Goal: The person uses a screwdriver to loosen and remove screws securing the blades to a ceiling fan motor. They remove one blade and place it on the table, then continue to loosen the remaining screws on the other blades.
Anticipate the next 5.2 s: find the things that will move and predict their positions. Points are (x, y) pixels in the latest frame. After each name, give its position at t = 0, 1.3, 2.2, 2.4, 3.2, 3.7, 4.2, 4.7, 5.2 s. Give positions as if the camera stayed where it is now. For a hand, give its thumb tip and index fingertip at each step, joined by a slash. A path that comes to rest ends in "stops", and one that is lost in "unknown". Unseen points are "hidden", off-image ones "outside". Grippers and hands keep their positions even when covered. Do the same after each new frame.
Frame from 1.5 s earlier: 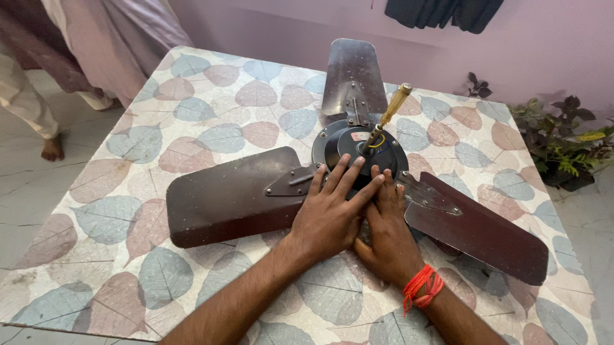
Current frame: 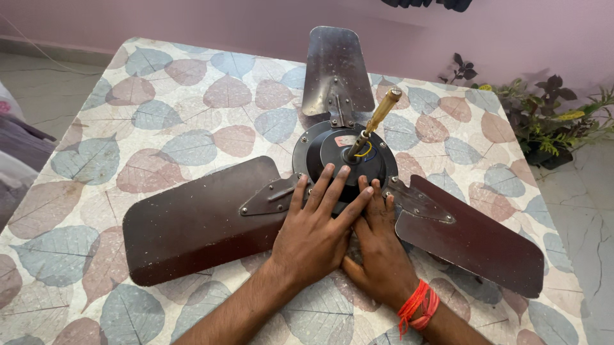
yellow-handled screwdriver: (380, 113) (379, 122) (439, 102) (443, 108) (399, 171) (397, 181) (380, 180) stops
left hand: (348, 227)/(368, 188) (343, 231)/(356, 196) (347, 228)/(357, 190) (345, 227)/(353, 182) (345, 227)/(354, 187) (343, 230)/(350, 184) stops
right hand: (336, 250)/(354, 193) (372, 110)/(386, 122) (436, 72)/(443, 99) (447, 86)/(454, 100) (395, 174)/(405, 173) (396, 189)/(389, 179) (379, 189)/(366, 177) (377, 184)/(362, 172) (374, 184)/(364, 174)

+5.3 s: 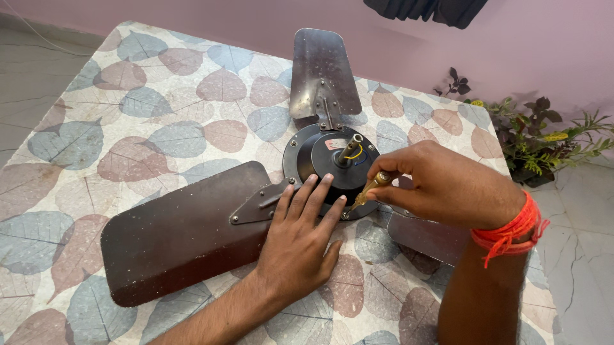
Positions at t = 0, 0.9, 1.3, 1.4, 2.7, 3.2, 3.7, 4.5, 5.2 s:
yellow-handled screwdriver: (370, 191) (371, 199) (368, 205) stops
left hand: (338, 244)/(340, 198) (332, 226)/(326, 182) (357, 200)/(354, 193) (360, 200)/(358, 188) (349, 219)/(352, 210) (350, 221)/(353, 211) (348, 224)/(350, 213) (351, 211)/(352, 205) (375, 155)/(376, 150)
right hand: (364, 196)/(366, 187) (367, 204)/(369, 192) (365, 200)/(368, 194) (367, 202)/(371, 198) (363, 200)/(392, 208) (366, 205)/(394, 212) (362, 213)/(384, 207) (370, 194)/(373, 185) (372, 196)/(381, 188)

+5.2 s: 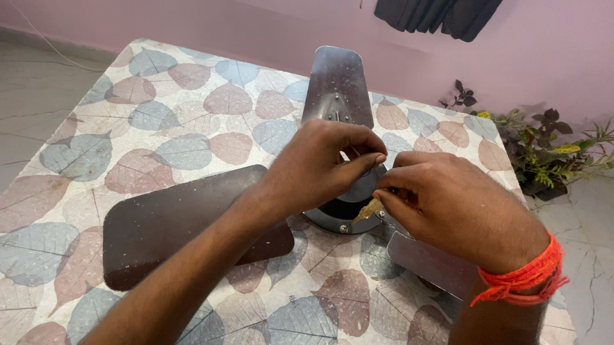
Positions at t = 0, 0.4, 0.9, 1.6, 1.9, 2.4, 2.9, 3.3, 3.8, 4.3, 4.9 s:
left hand: (380, 160)/(381, 156) (367, 204)/(375, 196) (357, 212)/(368, 204) (357, 216)/(369, 206) (357, 217)/(369, 206) (358, 215)/(370, 202) (356, 215)/(368, 203) (357, 219)/(368, 206) (357, 218)/(367, 207) (364, 211)/(372, 197) (364, 212)/(375, 201)
right hand: (377, 201)/(385, 193) (379, 202)/(399, 197) (384, 205)/(383, 198) (391, 206)/(386, 196) (390, 205)/(386, 198) (400, 205)/(383, 195) (384, 206)/(380, 186) (372, 201)/(373, 184) (376, 207)/(373, 196) (378, 204)/(372, 187) (385, 209)/(383, 194)

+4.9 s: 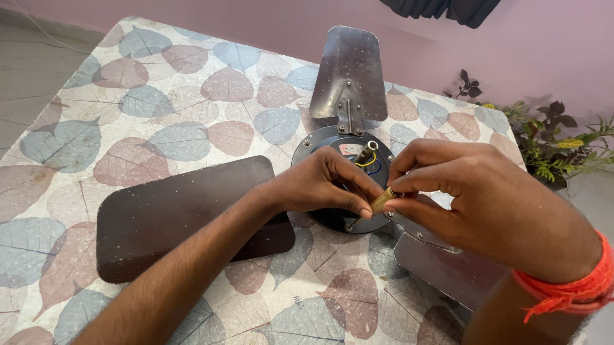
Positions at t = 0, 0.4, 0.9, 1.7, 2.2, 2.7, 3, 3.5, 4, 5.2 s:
right hand: (392, 213)/(389, 196) (403, 207)/(400, 192) (406, 202)/(395, 183) (407, 203)/(393, 182) (390, 204)/(384, 188) (389, 211)/(384, 191) (399, 208)/(393, 195) (391, 207)/(385, 192) (401, 204)/(390, 187) (396, 206)/(384, 185)

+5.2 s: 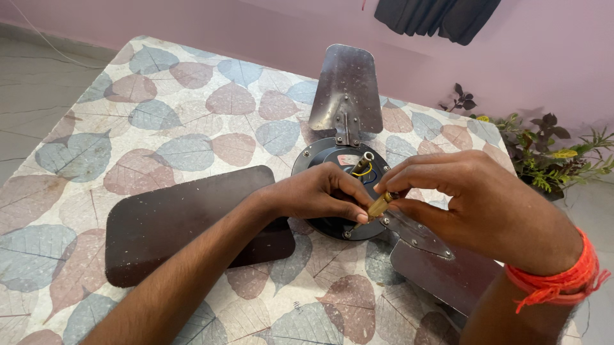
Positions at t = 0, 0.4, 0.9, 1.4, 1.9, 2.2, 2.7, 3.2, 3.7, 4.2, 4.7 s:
yellow-handled screwdriver: (376, 207) (376, 206) (375, 205) (375, 204) (375, 206) (373, 211) (372, 207) (371, 207) (372, 206) (371, 208) (394, 200)
left hand: (363, 221)/(371, 212) (362, 223)/(373, 213) (362, 224)/(371, 212) (363, 222)/(373, 214) (364, 225)/(373, 215) (360, 231)/(367, 216) (363, 232)/(370, 213) (362, 234)/(369, 216) (362, 234)/(367, 218) (361, 233)/(368, 219) (349, 235)/(363, 215)
right hand: (391, 212)/(380, 193) (387, 207)/(379, 193) (392, 209)/(382, 190) (391, 205)/(381, 190) (398, 208)/(383, 191) (391, 215)/(376, 207) (384, 216)/(374, 202) (382, 215)/(371, 197) (384, 217)/(374, 194) (386, 220)/(372, 201) (419, 192)/(405, 177)

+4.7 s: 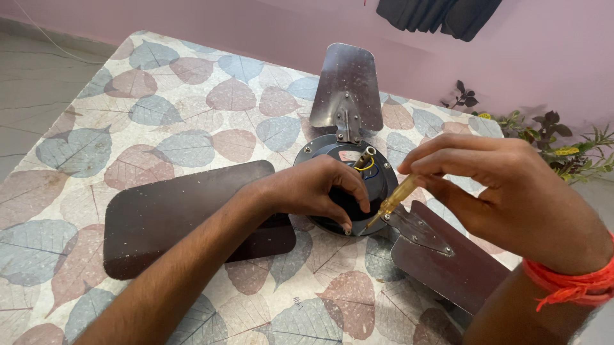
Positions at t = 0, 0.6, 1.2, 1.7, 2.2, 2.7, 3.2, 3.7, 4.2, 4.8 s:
yellow-handled screwdriver: (396, 197) (399, 189) (401, 188) (408, 189) (449, 181) (464, 178) (468, 175) (464, 176) (461, 175) (431, 185)
small metal screw: (347, 231) hidden hidden hidden hidden hidden hidden (321, 290) stops
left hand: (349, 232)/(364, 212) (343, 237)/(351, 235) (345, 236)/(350, 236) (347, 242)/(357, 242) (336, 285)/(340, 293) (306, 303)/(309, 300) (311, 311)/(307, 296) (323, 259)/(329, 258) (322, 257)/(327, 257) (379, 204)/(372, 204)
right hand: (421, 190)/(407, 175) (431, 174)/(417, 161) (427, 177)/(415, 162) (434, 170)/(423, 156) (467, 158)/(470, 157) (477, 146)/(470, 139) (482, 146)/(475, 136) (492, 155)/(487, 141) (482, 156)/(480, 154) (441, 186)/(434, 162)

